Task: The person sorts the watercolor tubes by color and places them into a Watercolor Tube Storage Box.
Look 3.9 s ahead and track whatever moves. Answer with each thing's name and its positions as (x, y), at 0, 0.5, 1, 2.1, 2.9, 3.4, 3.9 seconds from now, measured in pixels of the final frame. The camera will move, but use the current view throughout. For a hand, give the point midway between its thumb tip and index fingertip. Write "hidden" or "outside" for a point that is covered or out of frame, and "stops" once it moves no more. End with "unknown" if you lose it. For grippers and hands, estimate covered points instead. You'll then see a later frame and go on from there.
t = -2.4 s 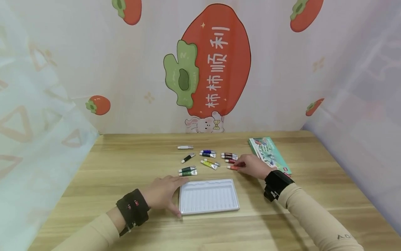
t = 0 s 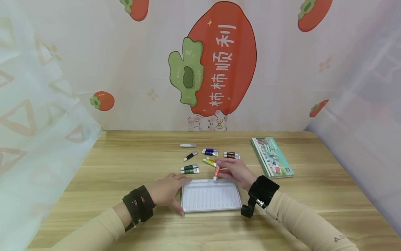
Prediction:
orange-red paint tube: (217, 172) (198, 188) (190, 196) stops
right hand: (215, 162) (195, 178) (187, 187) (184, 200) (187, 196) (213, 165) (231, 159)

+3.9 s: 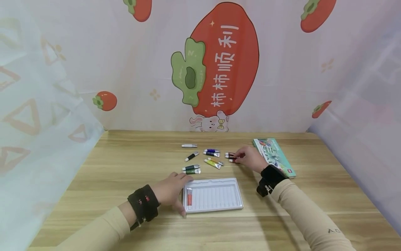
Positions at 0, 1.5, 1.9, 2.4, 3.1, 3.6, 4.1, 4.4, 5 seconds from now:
crimson paint tube: (234, 160) (234, 161) (234, 157) (234, 156) (214, 173) (196, 192) (195, 198) stops
right hand: (232, 160) (233, 163) (234, 154) (234, 148) (211, 165) (191, 183) (188, 191) (189, 194) (190, 201)

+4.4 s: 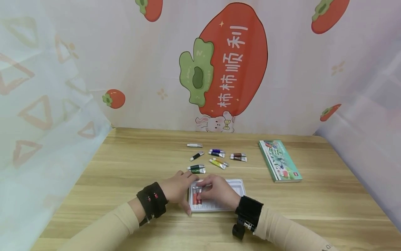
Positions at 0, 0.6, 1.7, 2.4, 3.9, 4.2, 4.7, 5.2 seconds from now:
reddish-brown paint tube: (238, 155) (238, 155) (238, 155) (238, 155) (236, 158) (236, 158) (236, 161) (235, 162)
right hand: (194, 193) (195, 200) (201, 195) (231, 152) (235, 159) (236, 158) (234, 156) (231, 155)

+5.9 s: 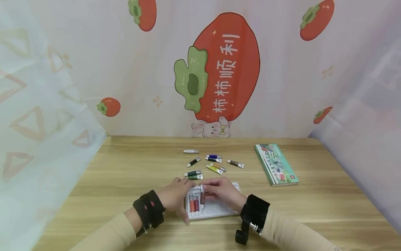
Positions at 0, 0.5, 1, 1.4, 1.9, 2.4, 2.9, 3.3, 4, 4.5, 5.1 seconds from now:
right hand: (199, 187) (196, 194) (197, 200) (197, 206) (197, 207) (200, 195) (221, 160) (230, 161) (233, 166) (230, 165) (229, 157)

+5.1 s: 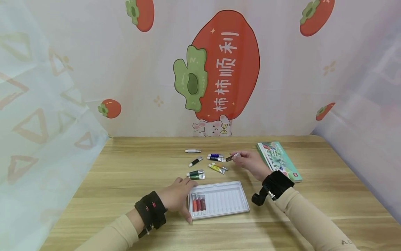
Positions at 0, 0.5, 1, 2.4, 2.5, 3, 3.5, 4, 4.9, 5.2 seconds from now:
dark brown paint tube: (230, 158) (227, 167) (210, 187) (208, 204) stops
right hand: (230, 156) (224, 160) (205, 177) (203, 201) (203, 203) (204, 205) (204, 204) (210, 170) (217, 168) (217, 166)

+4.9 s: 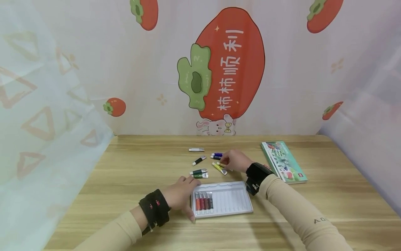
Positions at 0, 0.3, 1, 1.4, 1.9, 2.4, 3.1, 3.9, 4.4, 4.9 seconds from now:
ochre yellow paint tube: (222, 165) (223, 162) (224, 165) (222, 166) (223, 173) (215, 197) (215, 201) stops
right hand: (220, 167) (220, 165) (223, 166) (220, 163) (219, 165) (209, 188) (209, 201) (212, 206) (213, 203) (211, 182)

